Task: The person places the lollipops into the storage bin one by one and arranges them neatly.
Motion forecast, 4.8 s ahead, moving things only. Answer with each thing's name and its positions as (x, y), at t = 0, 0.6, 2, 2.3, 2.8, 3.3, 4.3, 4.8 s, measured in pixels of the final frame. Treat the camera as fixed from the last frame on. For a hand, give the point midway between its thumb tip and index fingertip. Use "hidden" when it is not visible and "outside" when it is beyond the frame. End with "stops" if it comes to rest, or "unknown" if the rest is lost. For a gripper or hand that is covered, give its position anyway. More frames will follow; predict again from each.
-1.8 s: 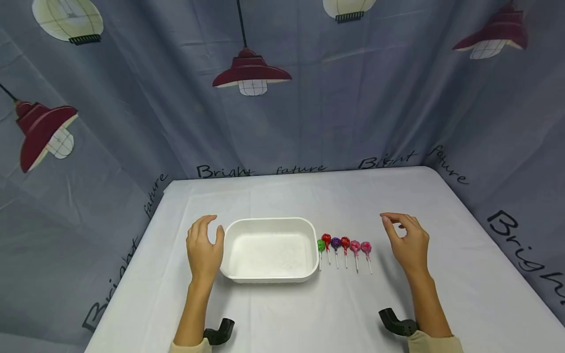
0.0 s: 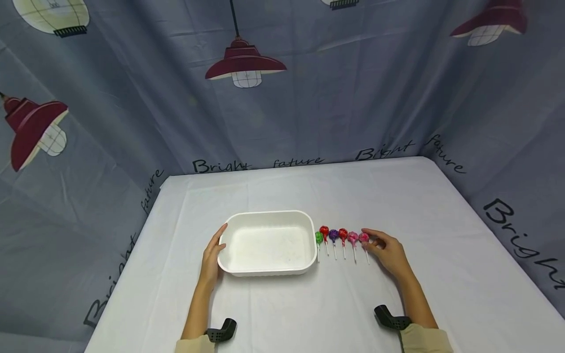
pink lollipop: (364, 239) (365, 243) (357, 236) (343, 221) (306, 212) (275, 215) (242, 229) (239, 236)
right hand: (370, 237) (371, 240) (362, 234) (349, 219) (312, 210) (280, 214) (247, 228) (244, 235)

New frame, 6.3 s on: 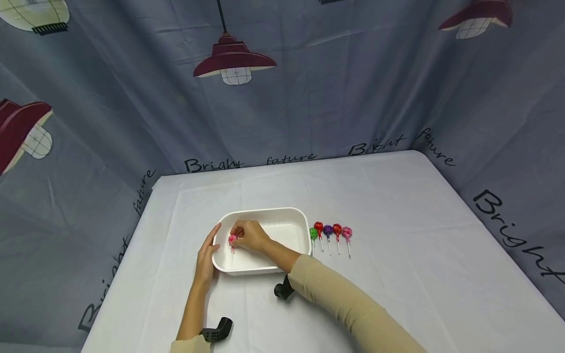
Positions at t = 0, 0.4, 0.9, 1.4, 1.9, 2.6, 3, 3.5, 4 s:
right hand: (238, 240) (238, 238) (237, 234) (239, 229) (275, 205) (346, 200) (362, 215) (356, 227) (353, 231)

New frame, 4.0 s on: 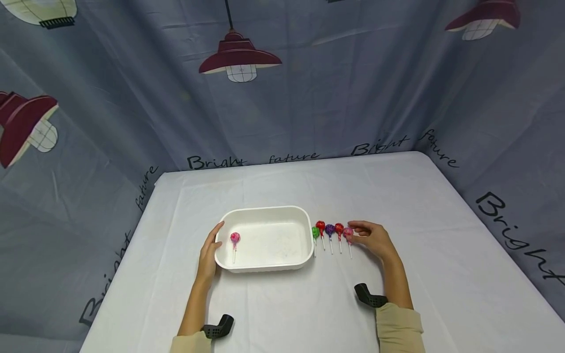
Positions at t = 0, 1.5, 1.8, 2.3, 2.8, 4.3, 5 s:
pink lollipop: (348, 233) (349, 231) (345, 226) (326, 218) (303, 210) (241, 226) (242, 234)
right hand: (356, 231) (354, 229) (350, 224) (332, 217) (309, 209) (247, 225) (248, 232)

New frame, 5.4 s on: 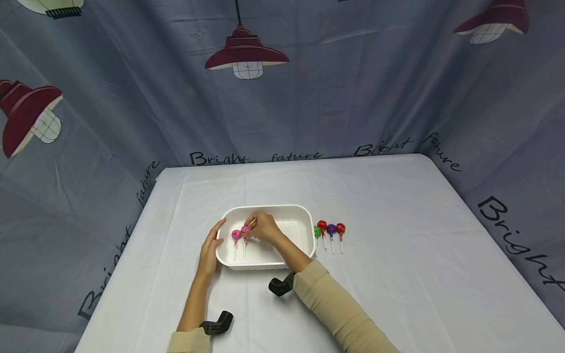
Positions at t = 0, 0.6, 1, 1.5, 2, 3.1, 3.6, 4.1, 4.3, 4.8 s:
right hand: (252, 232) (252, 233) (252, 234) (253, 234) (257, 228) (337, 203) (357, 212) (351, 220) (347, 223) (346, 225)

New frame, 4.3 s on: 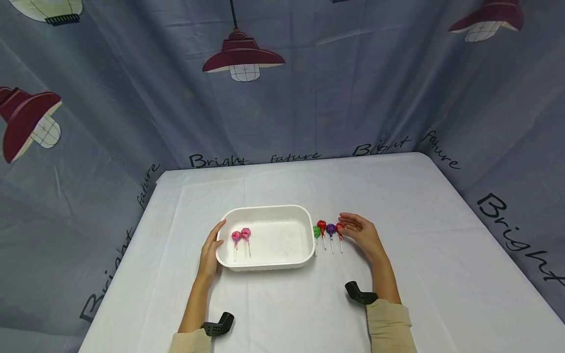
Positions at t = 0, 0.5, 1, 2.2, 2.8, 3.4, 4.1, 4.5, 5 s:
red lollipop: (340, 229) (340, 229) (341, 229) (340, 229) (340, 227) (333, 217) (295, 204) (267, 213) (254, 222)
right hand: (346, 222) (345, 224) (346, 226) (345, 227) (345, 224) (339, 214) (301, 202) (273, 210) (259, 220)

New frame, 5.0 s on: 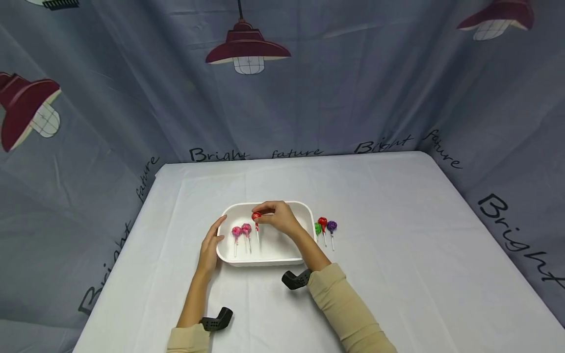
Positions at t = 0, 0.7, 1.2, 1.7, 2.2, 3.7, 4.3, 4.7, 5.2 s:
right hand: (261, 216) (260, 225) (260, 227) (259, 227) (258, 227) (344, 202) (340, 219) (338, 224) (338, 226)

